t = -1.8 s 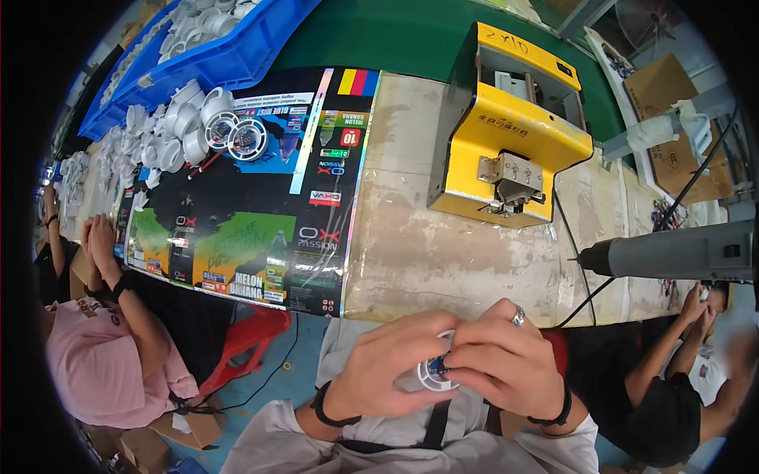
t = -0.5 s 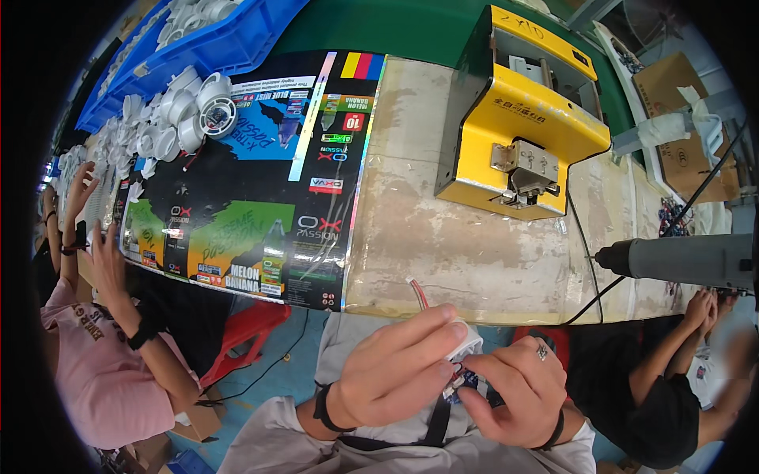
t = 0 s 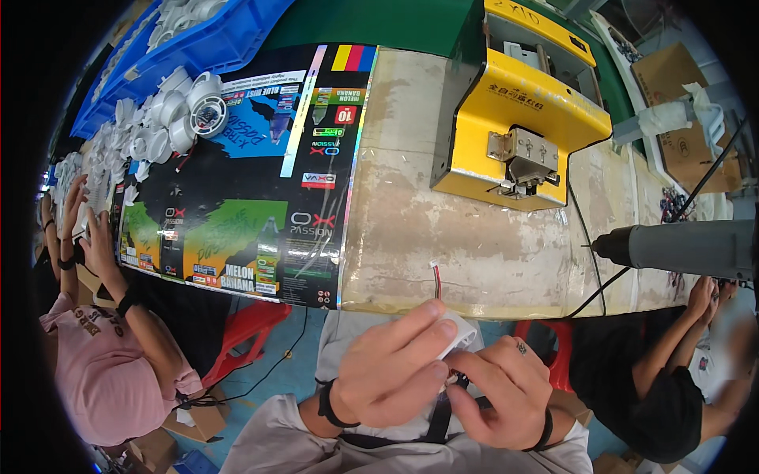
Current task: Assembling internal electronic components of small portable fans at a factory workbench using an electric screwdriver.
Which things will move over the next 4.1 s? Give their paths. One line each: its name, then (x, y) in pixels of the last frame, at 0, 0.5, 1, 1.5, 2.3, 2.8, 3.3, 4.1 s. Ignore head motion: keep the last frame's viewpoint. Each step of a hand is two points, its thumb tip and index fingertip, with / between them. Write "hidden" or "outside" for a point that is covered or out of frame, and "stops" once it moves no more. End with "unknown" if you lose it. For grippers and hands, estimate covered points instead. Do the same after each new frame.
white round fan housing with blue circuit board: (455, 340) (448, 354) (439, 385) (437, 366) (471, 359) (436, 383) (434, 398) (386, 229)
left hand: (441, 367)/(437, 363) (448, 365)/(445, 339) (451, 418)/(451, 353) (446, 386)/(444, 346) (455, 389)/(500, 323) (447, 411)/(457, 342) (431, 423)/(461, 361) (369, 263)/(408, 192)
right hand: (451, 384)/(454, 358) (474, 381)/(453, 359) (484, 396)/(461, 394) (492, 386)/(474, 375) (524, 376)/(530, 365) (465, 394)/(455, 371) (467, 403)/(460, 392) (516, 357)/(522, 348)

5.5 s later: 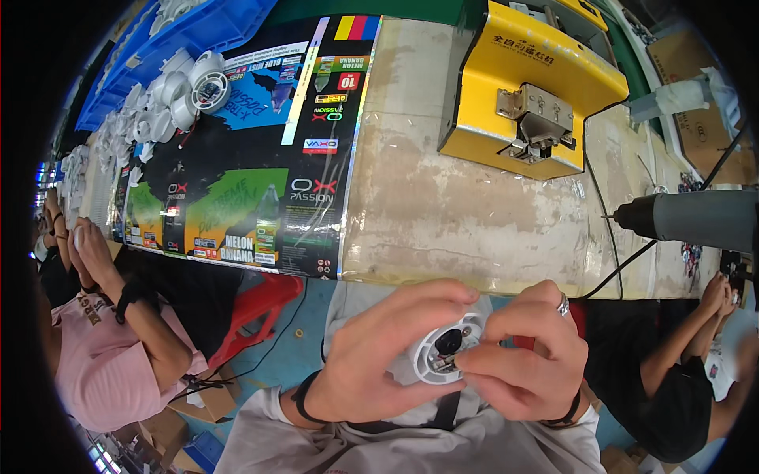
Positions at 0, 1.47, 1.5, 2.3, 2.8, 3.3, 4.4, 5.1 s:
white round fan housing with blue circuit board: (444, 350) (451, 345) (452, 345) (442, 346) (444, 346) (443, 335) (430, 350) (409, 325)
gray electric screwdriver: (693, 218) (693, 218) (693, 218) (693, 218) (693, 218) (693, 218) (693, 218) (725, 240)
left hand: (465, 380)/(463, 306) (469, 365)/(449, 328) (469, 364)/(449, 328) (460, 368)/(448, 340) (461, 370)/(456, 337) (455, 359)/(454, 328) (442, 367)/(433, 349) (429, 356)/(412, 323)
right hand: (474, 376)/(461, 359) (479, 358)/(481, 333) (480, 357)/(482, 332) (462, 364)/(473, 332) (459, 364)/(469, 328) (450, 354)/(464, 318) (480, 368)/(508, 324) unknown

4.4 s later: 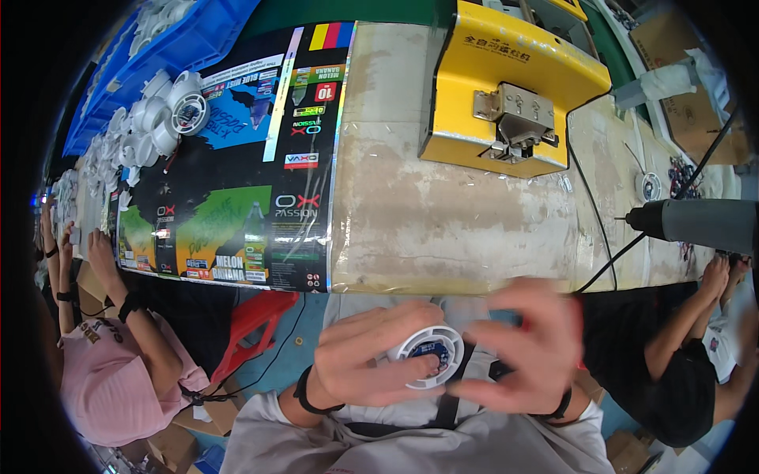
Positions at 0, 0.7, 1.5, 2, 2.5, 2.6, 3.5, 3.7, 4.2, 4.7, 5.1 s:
white round fan housing with blue circuit board: (429, 355) (407, 332) (396, 308) (401, 303) (412, 308) (410, 309) (412, 313) (423, 327) (426, 334) (428, 335) (433, 341)
gray electric screwdriver: (697, 222) (726, 239) (706, 168) (684, 119) (688, 137) (682, 133) (690, 170) (700, 363) (641, 410) (638, 418) (632, 419)
left hand: (442, 371)/(433, 355) (429, 362)/(410, 331) (418, 341)/(400, 303) (421, 334)/(404, 300) (436, 340)/(415, 306) (436, 345)/(409, 309) (437, 348)/(413, 312) (440, 356)/(424, 326) (442, 361)/(423, 334) (446, 363)/(426, 335) (449, 367)/(430, 340)

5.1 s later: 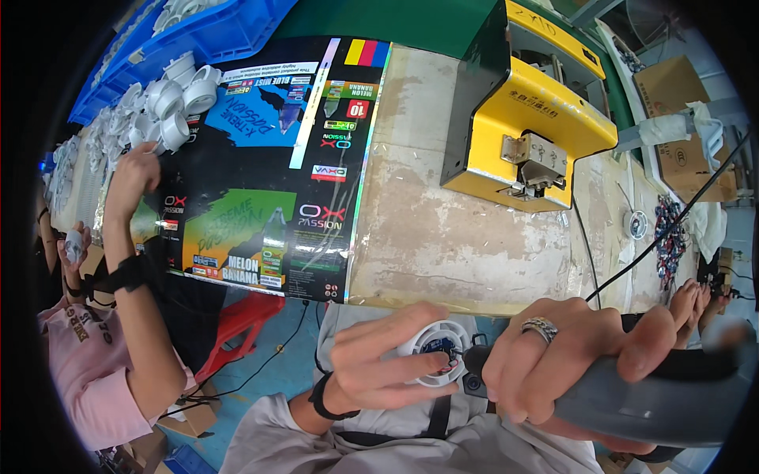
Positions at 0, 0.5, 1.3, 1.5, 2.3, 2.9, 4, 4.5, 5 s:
white round fan housing with blue circuit board: (439, 353) (451, 366) (437, 353) (437, 353) (452, 350) (328, 258) hidden hidden hidden
white round fan housing with blue circuit board: (637, 224) (637, 224) (637, 224) (637, 224) (637, 224) (637, 224) hidden (510, 442) (446, 394)
gray electric screwdriver: (617, 389) (668, 401) (652, 385) (650, 380) (649, 377) (660, 369) (722, 289) stops
left hand: (451, 377)/(438, 352) (459, 389)/(449, 358) (439, 367)/(427, 346) (442, 365)/(429, 346) (465, 390)/(455, 353) (354, 287)/(316, 234) (331, 286)/(331, 280) (475, 416)/(494, 321) (457, 414)/(463, 344)
right hand: outside/(701, 347) (682, 450)/(723, 342) (659, 419)/(666, 311) (656, 418)/(665, 310) (655, 412)/(661, 305) (655, 405)/(658, 301) (627, 225)/(637, 212) (517, 433)/(505, 404) (473, 407)/(472, 393)

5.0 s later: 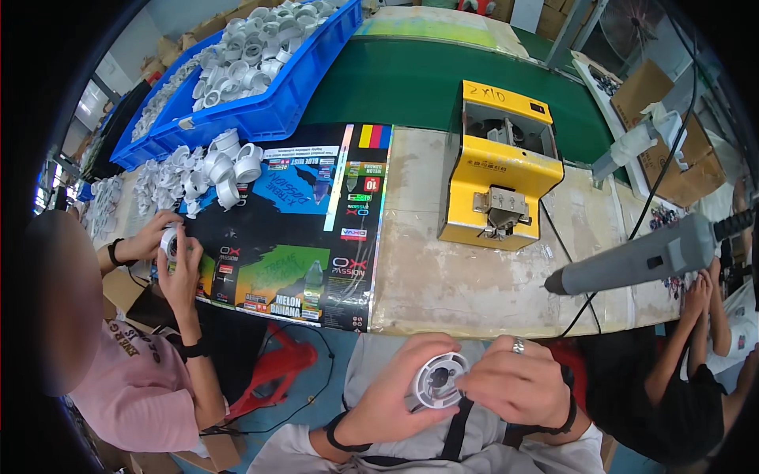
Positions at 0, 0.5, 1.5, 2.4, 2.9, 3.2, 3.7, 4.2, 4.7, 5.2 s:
white round fan housing with blue circuit board: (439, 380) (439, 369) (436, 376) (440, 365) (444, 358) (441, 353) (414, 337) (432, 325) (436, 333) (445, 335)
gray electric screwdriver: (634, 262) (634, 262) (634, 262) (634, 262) (634, 262) (656, 237) (588, 166) (575, 295) (549, 306) (572, 320)
left hand: (457, 412)/(455, 348) (455, 391)/(444, 337) (461, 394)/(443, 345) (459, 386)/(439, 371) (460, 383)/(447, 367) (453, 380)/(440, 359) (437, 367)/(415, 346) (455, 360)/(439, 337) (458, 362)/(443, 343) (461, 368)/(450, 343)
right hand: (468, 402)/(460, 381) (456, 414)/(453, 387) (440, 385)/(441, 368) (448, 386)/(446, 361) (450, 382)/(454, 357) (633, 256)/(676, 236) (596, 199)/(564, 130) (646, 363)/(614, 212) (603, 376)/(553, 266) (600, 394)/(559, 289)

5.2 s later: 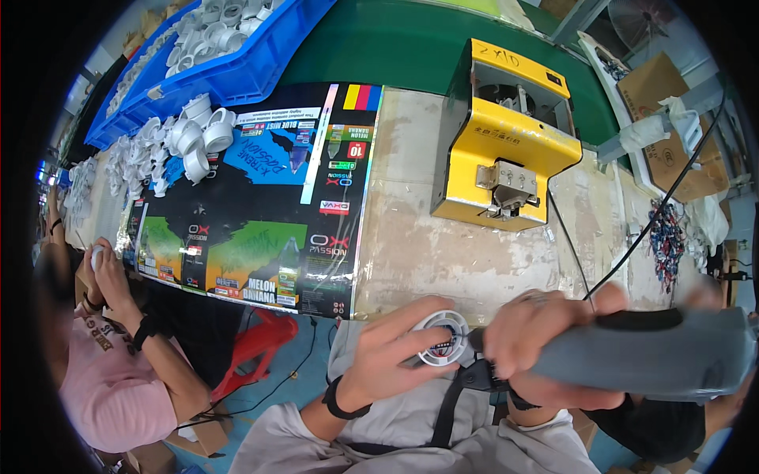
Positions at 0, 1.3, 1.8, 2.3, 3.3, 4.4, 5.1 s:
white round fan housing with blue circuit board: (441, 338) (207, 184) (207, 184) (207, 184) hidden hidden hidden
white round fan housing with blue circuit board: hidden (646, 253) (606, 370) (503, 343) (427, 367) (441, 367) (446, 380)
gray electric screwdriver: (611, 352) (670, 250) stops
right hand: (614, 419)/(588, 302) (675, 258)/(673, 251) (679, 398)/(655, 380) (585, 441)/(560, 400) (453, 387)/(442, 372) (450, 390)/(450, 369) (450, 385)/(458, 364)

